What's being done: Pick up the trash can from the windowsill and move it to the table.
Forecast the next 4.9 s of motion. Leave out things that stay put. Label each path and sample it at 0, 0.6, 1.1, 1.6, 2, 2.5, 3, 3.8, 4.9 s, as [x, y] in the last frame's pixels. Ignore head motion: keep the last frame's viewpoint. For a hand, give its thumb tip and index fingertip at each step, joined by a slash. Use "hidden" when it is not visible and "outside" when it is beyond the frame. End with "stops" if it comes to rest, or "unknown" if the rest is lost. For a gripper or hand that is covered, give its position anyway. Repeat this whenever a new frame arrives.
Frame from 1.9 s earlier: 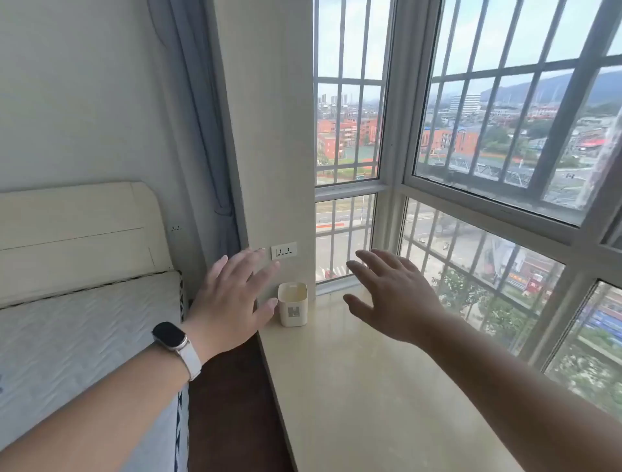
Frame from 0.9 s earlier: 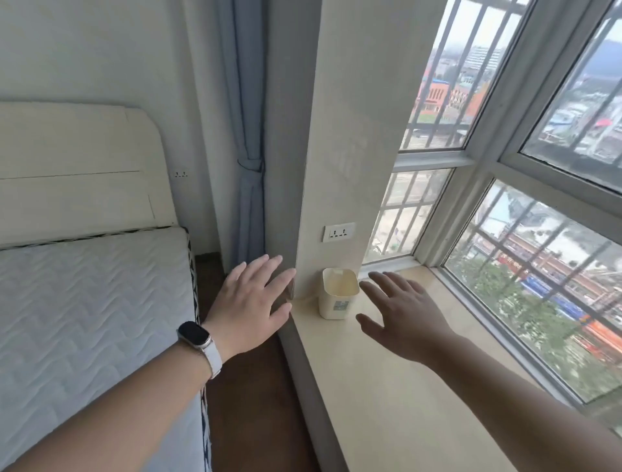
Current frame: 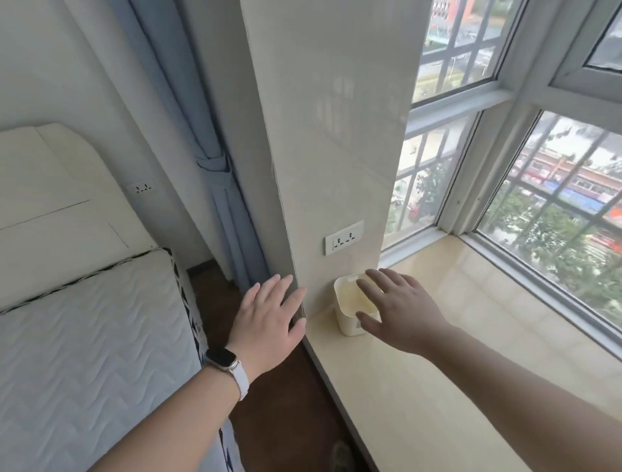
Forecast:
small cream trash can: [353, 305] [353, 305] [353, 305] [358, 303] [373, 295] [415, 274] [433, 271] outside hidden
left hand: [301, 320]/[299, 293] [330, 291]/[325, 271] [347, 306]/[335, 298] [350, 312]/[342, 290] [361, 307]/[352, 281] [397, 281]/[393, 244] [403, 283]/[418, 233] outside unknown
right hand: [360, 316]/[364, 289] [379, 290]/[384, 266] [385, 315]/[395, 303] [365, 316]/[375, 297] [378, 306]/[390, 289] [428, 284]/[444, 269] [439, 286]/[466, 273] outside unknown

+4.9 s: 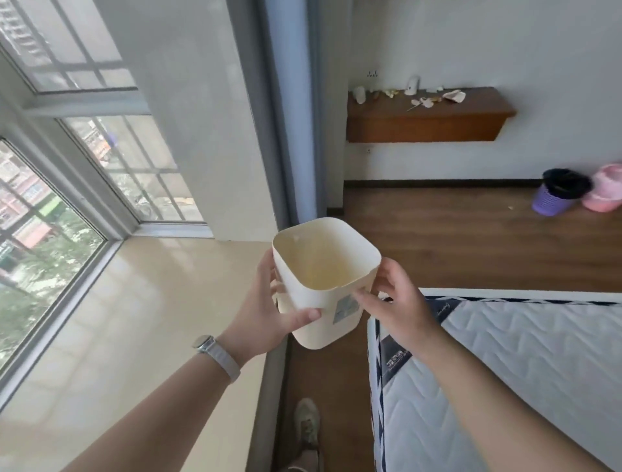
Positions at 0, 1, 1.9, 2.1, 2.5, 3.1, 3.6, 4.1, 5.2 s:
small cream trash can: [325, 280] [332, 160] [381, 112] [390, 108] [400, 83] [413, 69] [465, 67] [506, 61] [495, 50]
left hand: [322, 308]/[285, 241] [323, 168]/[313, 134] [377, 119]/[368, 90] [385, 114]/[379, 87] [395, 85]/[393, 62] [407, 68]/[407, 50] [461, 69]/[459, 49] [504, 59]/[497, 43] [495, 44]/[489, 34]
right hand: [353, 291]/[361, 263] [350, 171]/[360, 155] [397, 113]/[406, 108] [405, 108]/[415, 103] [412, 83]/[423, 82] [425, 68]/[436, 65] [480, 63]/[489, 60] [524, 55]/[530, 54] [507, 44]/[513, 44]

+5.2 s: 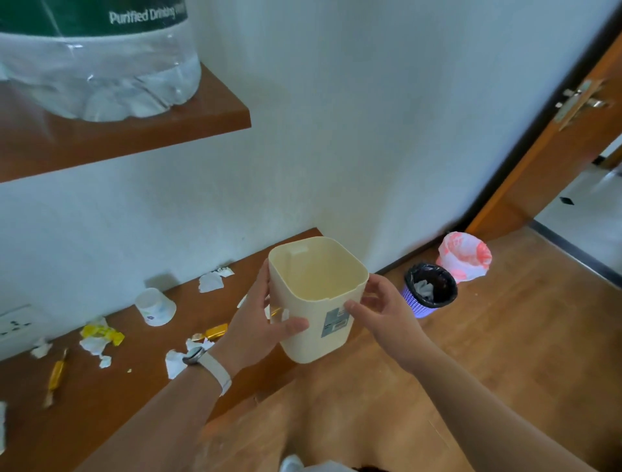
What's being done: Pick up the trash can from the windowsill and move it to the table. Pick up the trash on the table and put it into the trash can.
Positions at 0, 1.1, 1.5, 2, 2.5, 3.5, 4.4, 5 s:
small cream trash can: [317, 297] [314, 240] [305, 237] stops
crushed paper cup: [260, 299] [260, 299] [260, 299] [260, 299] [260, 299] [260, 299] [267, 300] [300, 217]
white tissue scrap: [195, 346] [195, 346] [195, 346] [195, 346] [195, 346] [195, 346] [215, 334] [264, 237]
left hand: [315, 318]/[283, 256] [324, 258]/[294, 225] [315, 252]/[285, 226] [314, 252]/[286, 227] [290, 280]/[273, 264] [219, 363]/[201, 350] [210, 333]/[210, 335] [263, 234]/[263, 237]
right hand: [344, 299]/[355, 277] [337, 241]/[338, 222] [330, 242]/[331, 224] [331, 241]/[330, 226] [338, 265]/[327, 254] [269, 325]/[256, 307] [268, 316]/[264, 307] [300, 231]/[296, 220]

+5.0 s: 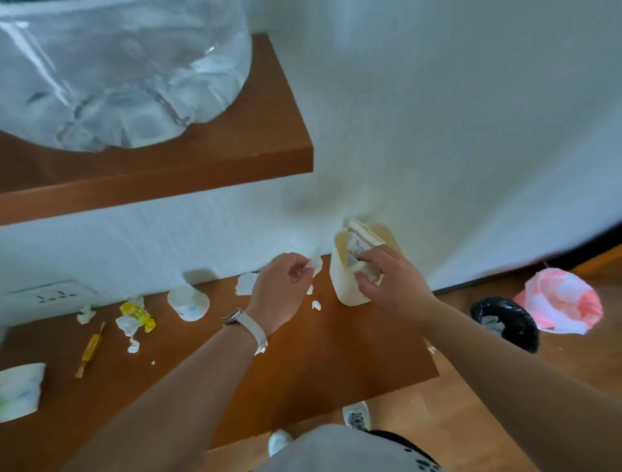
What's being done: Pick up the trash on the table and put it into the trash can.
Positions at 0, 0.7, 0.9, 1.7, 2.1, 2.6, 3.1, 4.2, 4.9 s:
crushed paper cup: [363, 247] [373, 266] [361, 268] stops
white tissue scrap: [313, 265] [353, 255] hidden hidden hidden hidden hidden hidden hidden
wooden skewer: [197, 397] [197, 397] [197, 397] [197, 397] [197, 397] [197, 397] [210, 387] [276, 290] [315, 307]
orange candy wrapper: [240, 346] [240, 346] [240, 346] [240, 346] [240, 346] [240, 346] [243, 351] [330, 280] [373, 260]
narrow white tissue scrap: [231, 367] [231, 367] [231, 367] [231, 367] [231, 367] [231, 367] [235, 367] [317, 293] [376, 264]
left hand: [311, 266]/[311, 269] [350, 254]/[346, 249] [341, 255]/[338, 252] [232, 381]/[223, 355] [199, 411]/[193, 389] [189, 398]/[191, 395] [189, 397]/[191, 396] [272, 305]/[274, 307] [355, 260]/[351, 258]
right hand: [358, 274]/[357, 255] [377, 266]/[371, 258] [374, 264]/[368, 255] [277, 351]/[270, 327] [248, 378]/[243, 350] [224, 372]/[231, 346] [242, 358]/[246, 345] [330, 288]/[332, 277] [388, 261]/[387, 254]

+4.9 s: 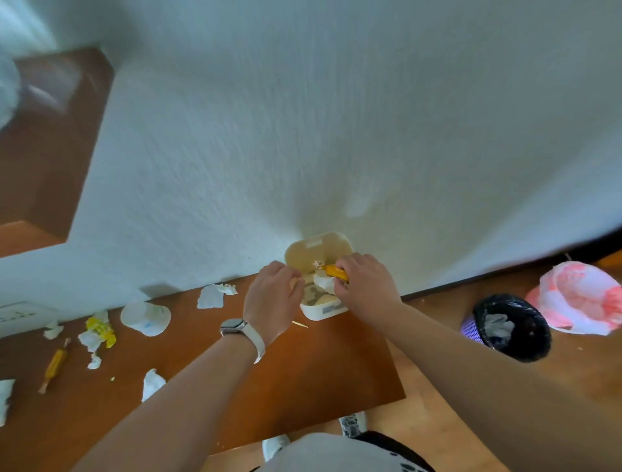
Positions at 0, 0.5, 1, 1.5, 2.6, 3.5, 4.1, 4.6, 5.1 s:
wooden skewer: [296, 322] [296, 322] [296, 322] [296, 322] [284, 323] hidden hidden hidden hidden
orange candy wrapper: [333, 272] [337, 280] [340, 289] stops
oval white tissue scrap: [153, 384] [153, 384] [153, 384] [153, 384] [163, 385] [287, 264] hidden hidden hidden
tiny white paper wad: [280, 317] [280, 317] [280, 317] hidden [275, 333] [339, 254] hidden hidden hidden
left hand: [300, 278]/[299, 275] [295, 288]/[289, 274] [244, 318]/[242, 305] [160, 386]/[152, 370] [155, 386]/[158, 384] [279, 265]/[282, 266] [295, 276]/[291, 266] [229, 319]/[226, 297] [206, 322]/[205, 296]
right hand: [338, 278]/[340, 268] [330, 280]/[334, 273] [269, 325]/[270, 310] [262, 330]/[268, 311] [268, 338]/[272, 339] [328, 257]/[329, 258] [330, 266]/[334, 261] [256, 313]/[259, 295] [253, 319]/[254, 295]

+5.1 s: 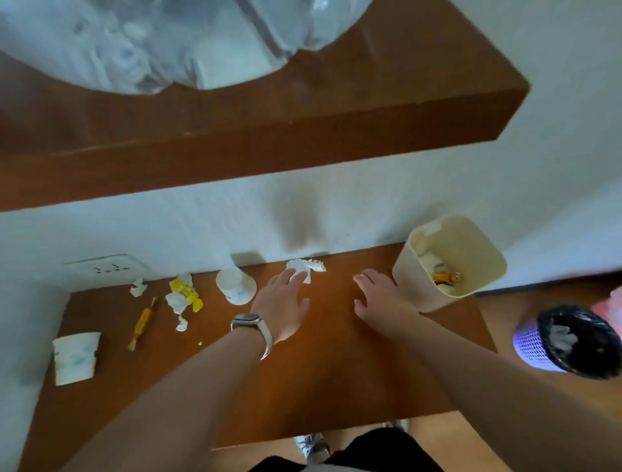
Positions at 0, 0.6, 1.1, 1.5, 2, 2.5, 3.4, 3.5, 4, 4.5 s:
small white paper wad: [364, 290] [366, 302] [373, 323] [424, 295] hidden hidden hidden hidden hidden hidden
torn white tissue piece: [304, 268] [314, 284] [318, 300] [383, 264] [461, 247] hidden hidden hidden hidden hidden
left hand: [309, 296]/[306, 268] [314, 284]/[319, 269] [315, 305]/[322, 293] [382, 267]/[391, 253] [456, 248]/[461, 228] [409, 264]/[406, 237] [243, 334]/[235, 307] [216, 343]/[210, 314] [152, 365]/[149, 337] [174, 326]/[171, 308]
right hand: [355, 298]/[353, 274] [369, 305]/[367, 300] [376, 332]/[372, 322] [418, 294]/[415, 280] [472, 271]/[466, 259] [442, 258]/[431, 242] [286, 309]/[280, 276] [263, 318]/[259, 284] [211, 337]/[217, 307] [215, 302]/[214, 265]

